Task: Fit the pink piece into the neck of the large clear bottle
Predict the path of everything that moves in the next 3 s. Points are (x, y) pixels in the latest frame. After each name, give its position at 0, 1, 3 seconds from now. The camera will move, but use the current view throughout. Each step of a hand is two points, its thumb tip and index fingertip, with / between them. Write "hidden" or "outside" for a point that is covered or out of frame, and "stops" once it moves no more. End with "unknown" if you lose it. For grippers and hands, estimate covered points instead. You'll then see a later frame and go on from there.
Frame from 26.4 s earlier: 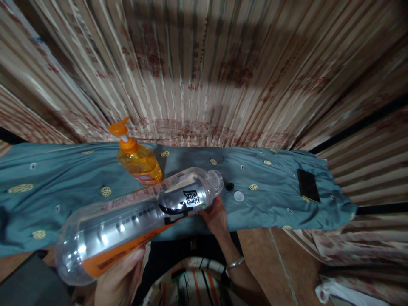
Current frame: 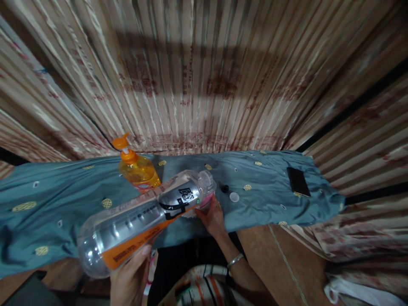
left hand: (148, 236)/(137, 231) (147, 236)/(135, 226) (139, 238)/(132, 234)

